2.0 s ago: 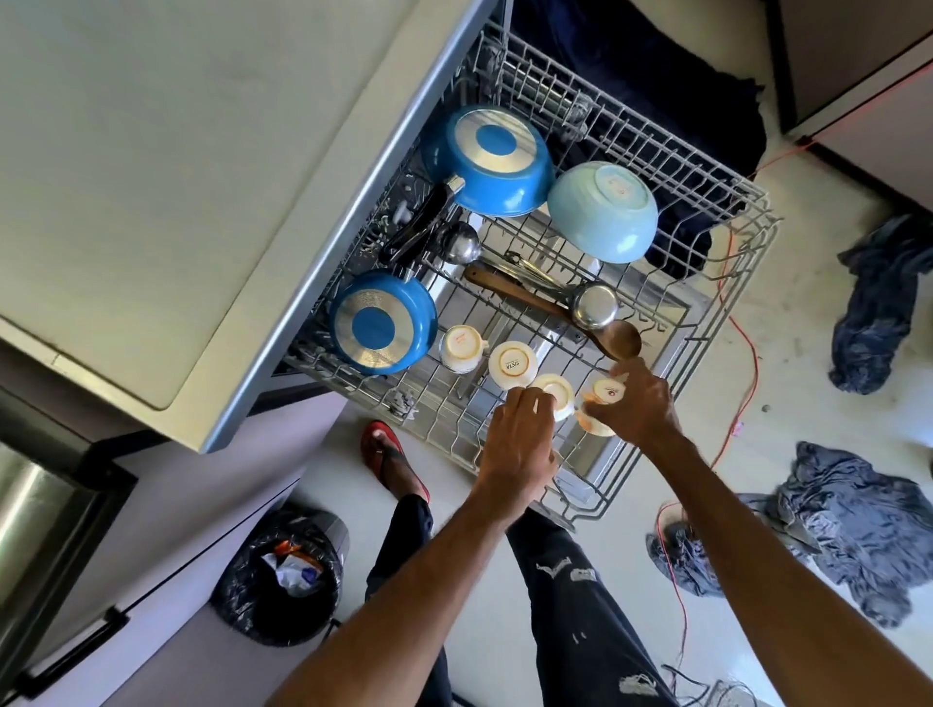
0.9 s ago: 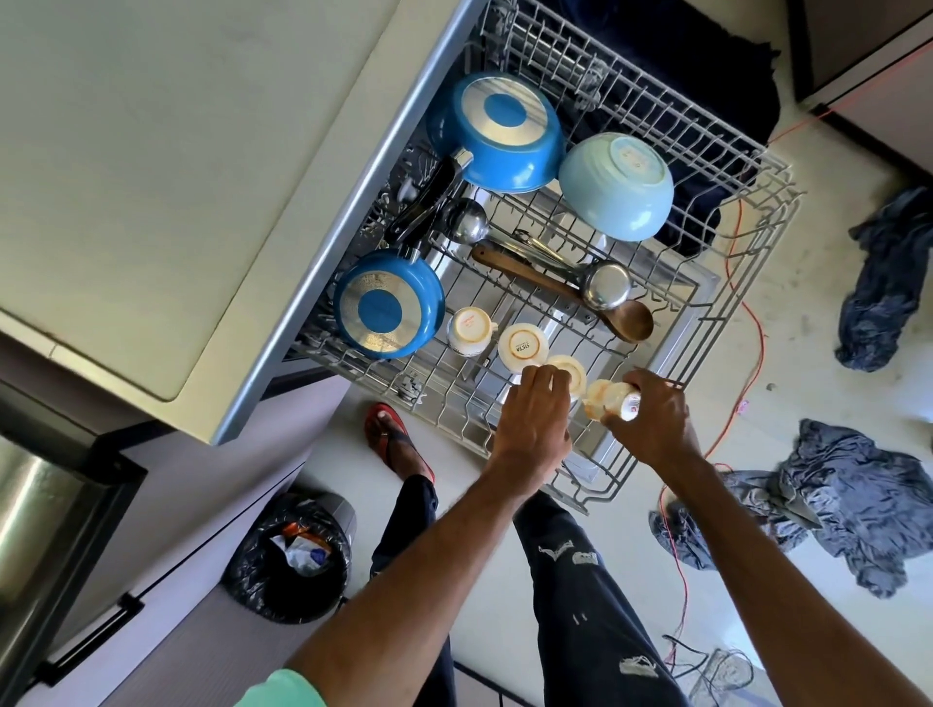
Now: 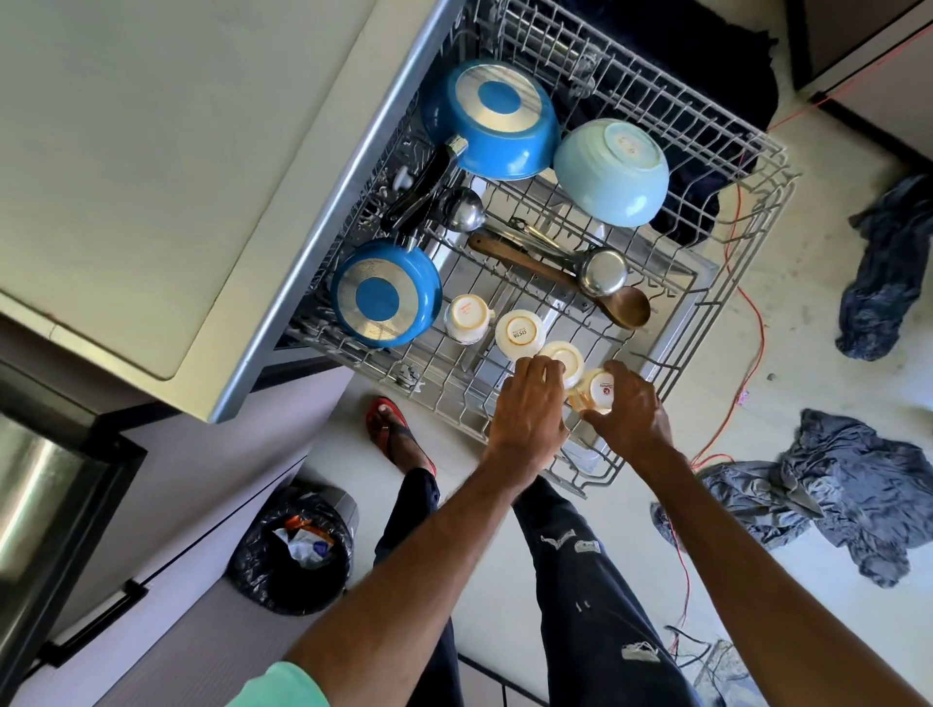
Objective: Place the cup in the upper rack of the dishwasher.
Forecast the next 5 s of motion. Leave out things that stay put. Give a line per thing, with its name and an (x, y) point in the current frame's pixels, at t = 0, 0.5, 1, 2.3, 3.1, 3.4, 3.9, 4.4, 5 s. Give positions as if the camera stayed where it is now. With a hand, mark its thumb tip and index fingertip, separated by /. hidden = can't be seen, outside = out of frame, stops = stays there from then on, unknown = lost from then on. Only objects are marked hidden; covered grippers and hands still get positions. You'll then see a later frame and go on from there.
white ceramic cup: hidden hidden hidden outside hidden outside (509, 351) (492, 264) (497, 270)
white ceramic cup: hidden hidden hidden outside outside (386, 391) (619, 316) (566, 261) (544, 276)
left hand: (554, 418)/(555, 374) (516, 405)/(525, 364) outside outside outside (137, 566)/(17, 370) (533, 389)/(503, 301) (507, 284)/(466, 230) (508, 297)/(489, 236)
right hand: (581, 418)/(606, 371) (547, 397)/(574, 352) outside outside outside (368, 432)/(413, 301) (592, 358)/(623, 287) (547, 295)/(568, 237) (535, 303)/(542, 252)

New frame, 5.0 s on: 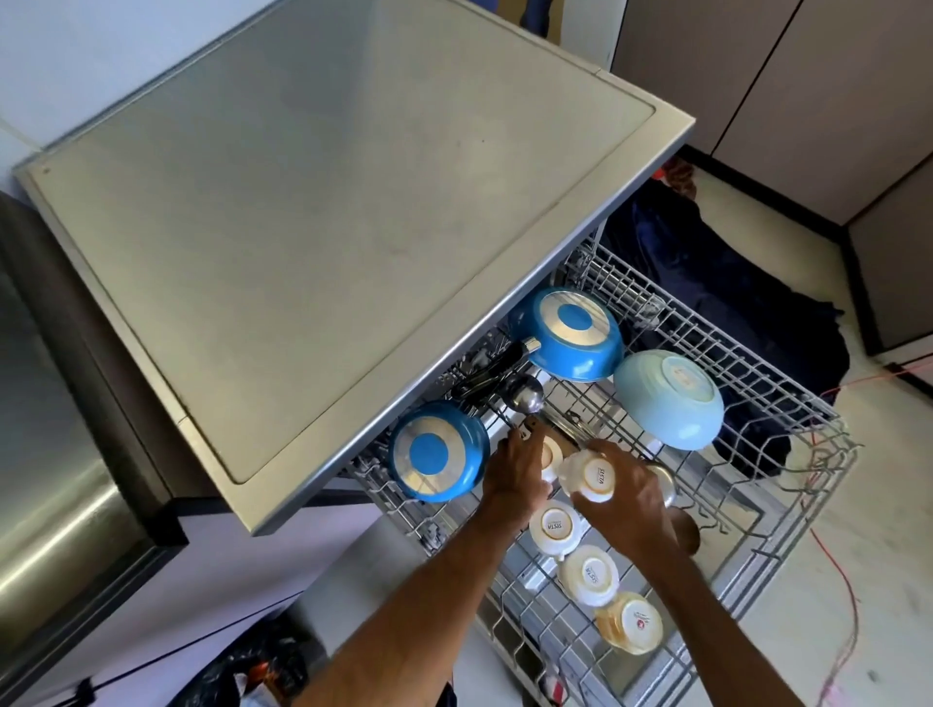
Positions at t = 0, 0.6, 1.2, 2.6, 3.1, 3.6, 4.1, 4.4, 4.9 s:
white cup with floral pattern: hidden hidden hidden outside outside (162, 511) (636, 555) (674, 508) (628, 533)
left hand: (549, 485)/(543, 423) (539, 486)/(522, 422) (534, 492)/(514, 438) outside outside outside/(28, 570) (448, 629)/(473, 603) (528, 604)/(539, 567) (534, 615)/(542, 591)
right hand: (574, 499)/(589, 452) (562, 497)/(593, 444) (546, 513)/(594, 458) outside outside (111, 491)/(136, 479) (639, 587)/(642, 559) (661, 552)/(691, 499) (627, 566)/(628, 516)

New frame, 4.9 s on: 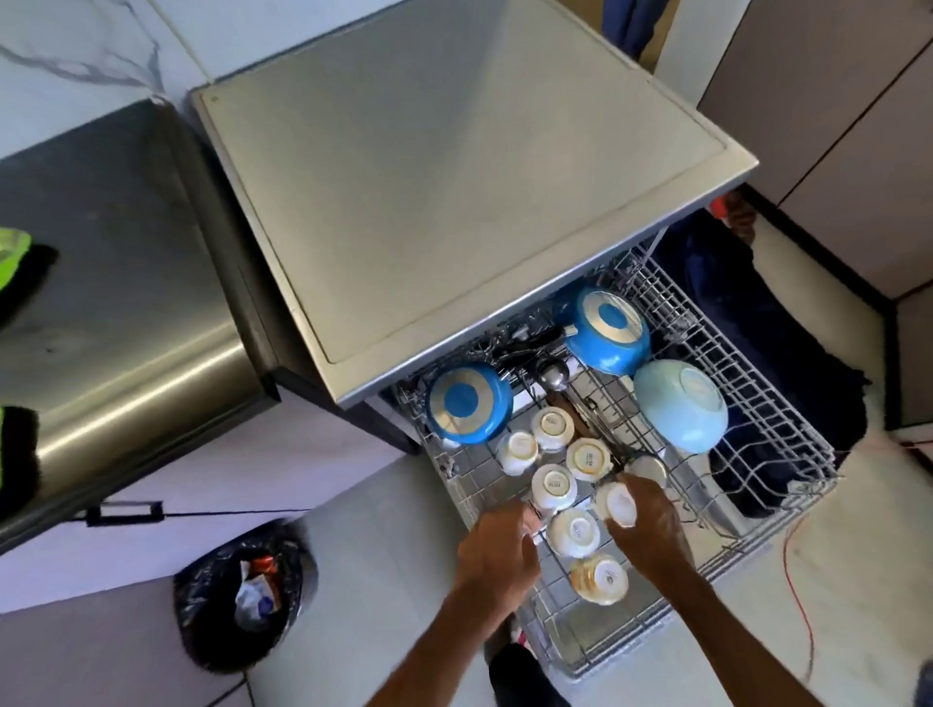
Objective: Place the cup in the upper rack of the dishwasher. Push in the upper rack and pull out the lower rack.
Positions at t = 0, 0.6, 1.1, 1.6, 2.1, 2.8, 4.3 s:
white cup with floral pattern: (617, 504) (608, 484) (463, 292) stops
upper dishwasher rack: (612, 445) (612, 445) (612, 445) (612, 445) (618, 428) (578, 367) (519, 310)
left hand: (527, 534)/(536, 520) (540, 608)/(548, 582) (581, 616)/(579, 592) (709, 605)/(718, 610) (690, 593)/(694, 597) (626, 526)/(626, 514) (481, 342)/(489, 347)
right hand: (610, 530)/(621, 489) (609, 530)/(630, 483) (619, 529)/(633, 491) (719, 540)/(718, 533) (758, 539)/(750, 538) (710, 466)/(695, 468) (568, 292)/(561, 302)

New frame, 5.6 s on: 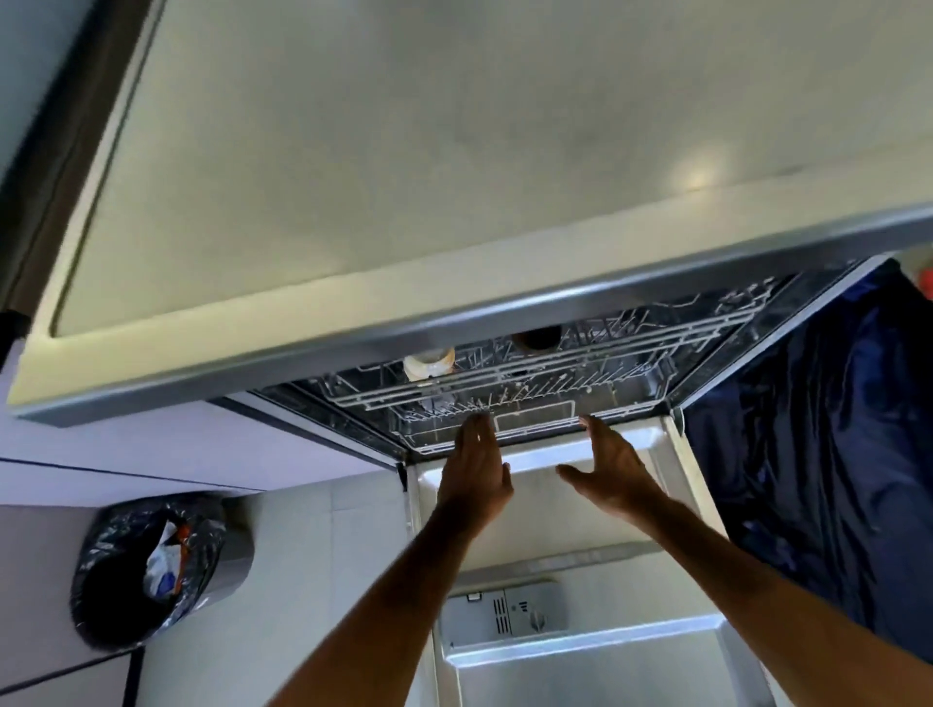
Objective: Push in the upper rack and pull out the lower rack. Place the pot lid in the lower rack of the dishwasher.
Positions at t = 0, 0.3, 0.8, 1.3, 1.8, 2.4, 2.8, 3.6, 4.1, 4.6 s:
lower dishwasher rack: (528, 405) (528, 405) (545, 431) (559, 497) (578, 575) (588, 607) (528, 632) stops
left hand: (504, 468)/(486, 416) (505, 461)/(506, 396) unknown
right hand: (559, 467)/(588, 416) (543, 452)/(547, 382) (567, 493)/(556, 490) (607, 655)/(602, 679) outside outside outside unknown

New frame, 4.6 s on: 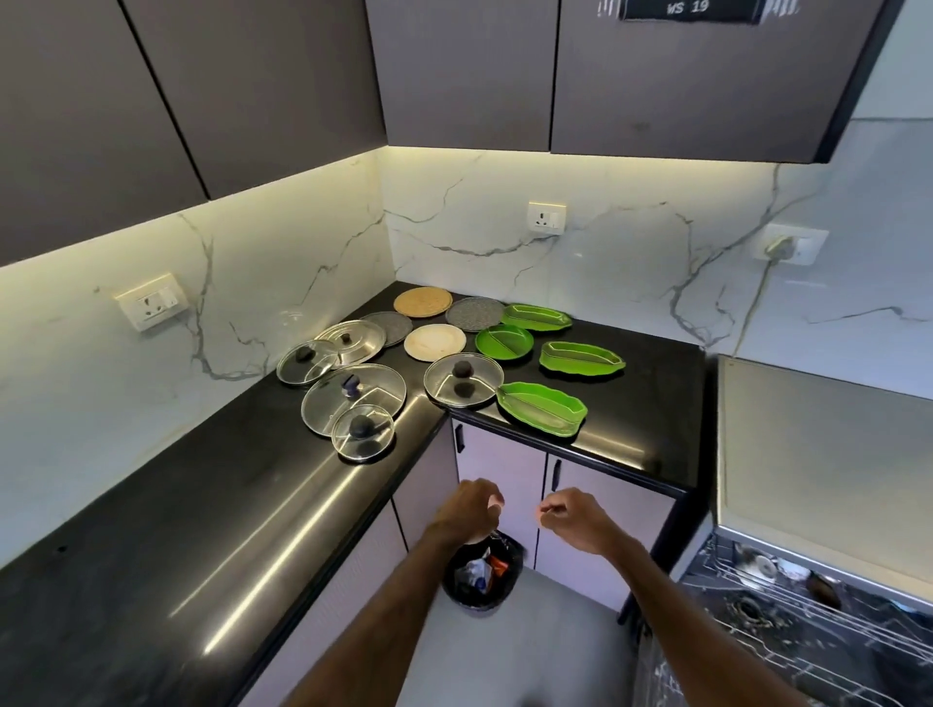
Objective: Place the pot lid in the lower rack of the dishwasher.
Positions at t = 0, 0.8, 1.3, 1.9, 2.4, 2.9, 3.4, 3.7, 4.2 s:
small glass pot lid: (363, 433) (363, 433) (363, 430) (394, 420) (411, 374) (401, 370) (397, 370) (407, 368) (474, 380)
medium glass pot lid: (464, 379) (464, 379) (464, 379) (464, 379) (463, 378) (460, 372) (455, 352) (472, 345) (554, 345)
left hand: (496, 508)/(501, 509) (443, 407)/(450, 410) (379, 423)/(370, 405) (398, 407)/(392, 396) (396, 364)/(402, 364) (392, 362)/(401, 358) (370, 341)/(403, 357) (386, 337)/(412, 356) (459, 350)/(482, 368)
right hand: (543, 520)/(538, 521) (467, 425)/(464, 419) (438, 405)/(435, 404) (455, 383)/(450, 383) (470, 399)/(477, 408) (466, 390)/(466, 395) (450, 352)/(462, 357) (466, 348)/(481, 347) (549, 347)/(565, 352)

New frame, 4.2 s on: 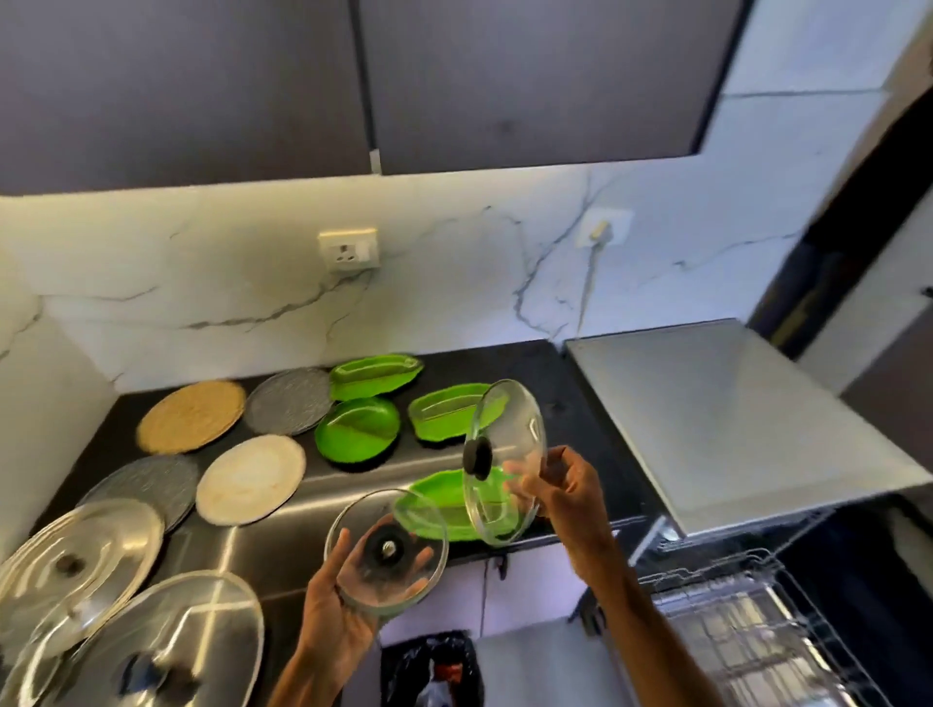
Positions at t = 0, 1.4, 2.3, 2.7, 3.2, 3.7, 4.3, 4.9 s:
small glass pot lid: (386, 550) (830, 619) (794, 674) (816, 652) (747, 667) outside outside outside
medium glass pot lid: (503, 462) (891, 675) (799, 684) (802, 644) outside outside outside outside
left hand: (356, 533)/(395, 530) (786, 623)/(796, 635) (760, 661)/(770, 670) (780, 633)/(784, 638) (726, 655)/(720, 663) outside outside outside
right hand: (511, 477)/(529, 469) outside/(865, 686) outside (844, 704)/(827, 706) outside outside outside outside

